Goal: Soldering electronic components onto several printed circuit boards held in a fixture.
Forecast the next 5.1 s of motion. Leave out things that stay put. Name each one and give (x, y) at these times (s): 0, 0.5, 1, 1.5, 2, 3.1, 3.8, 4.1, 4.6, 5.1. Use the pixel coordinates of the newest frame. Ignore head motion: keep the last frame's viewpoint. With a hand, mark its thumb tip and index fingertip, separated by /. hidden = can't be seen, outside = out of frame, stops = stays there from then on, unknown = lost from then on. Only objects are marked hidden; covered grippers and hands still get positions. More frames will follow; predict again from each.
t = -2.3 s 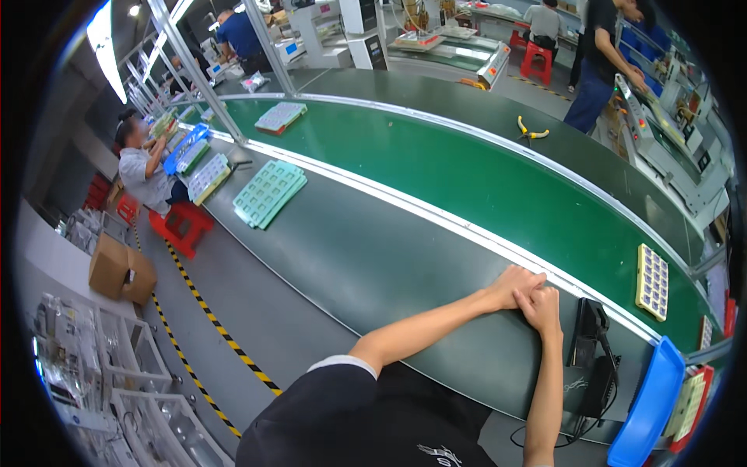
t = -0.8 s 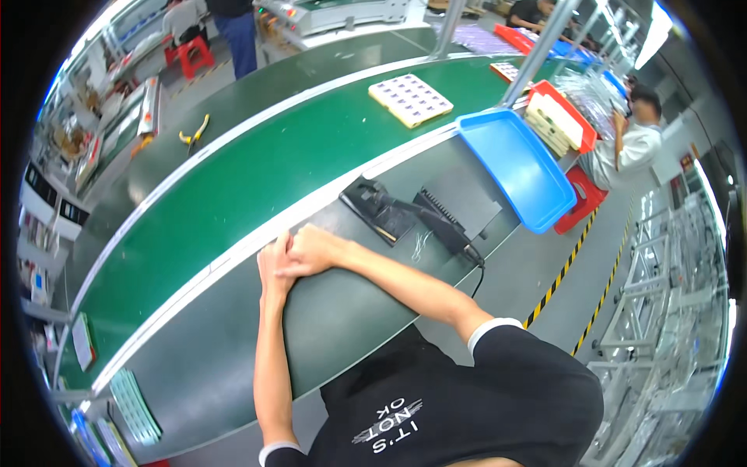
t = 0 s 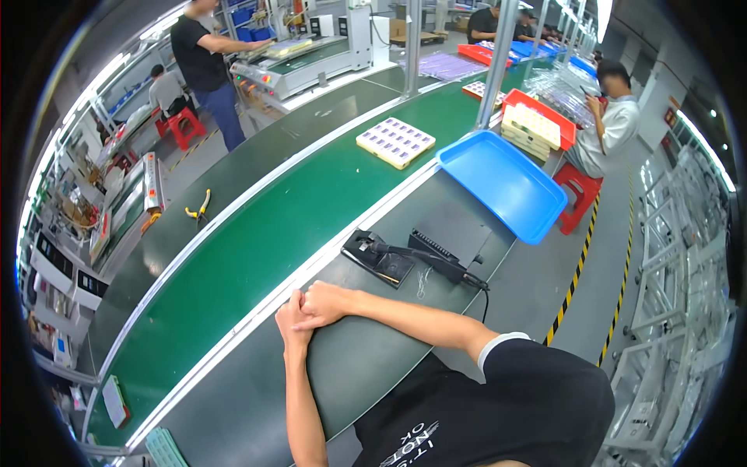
left hand: (309, 300)/(301, 304) (306, 300)/(299, 304) (306, 301)/(298, 306) (308, 300)/(301, 302) (303, 316)/(289, 306) outside outside/(322, 465) (339, 454)/(329, 458) (335, 448)/(314, 457) (322, 466)/outside
right hand: (298, 330)/(321, 313) (295, 329)/(320, 311) (295, 331)/(321, 312) (297, 330)/(322, 312) (296, 316)/(307, 311) stops

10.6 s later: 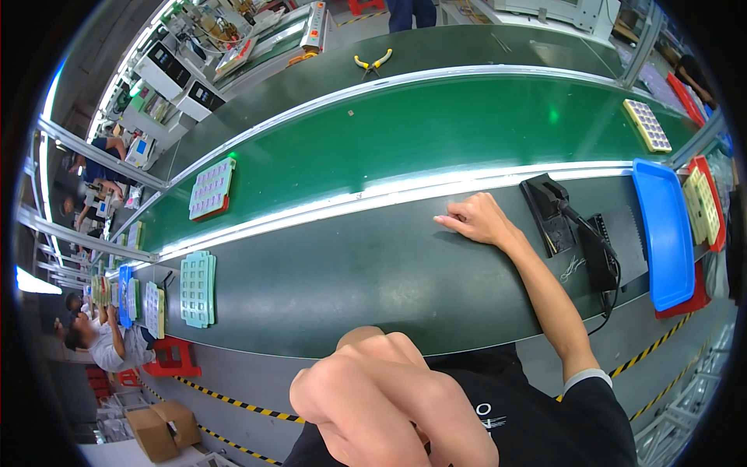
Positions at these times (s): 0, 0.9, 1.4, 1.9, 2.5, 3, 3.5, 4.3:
left hand: outside outside/(456, 459) outside outside outside outside outside outside

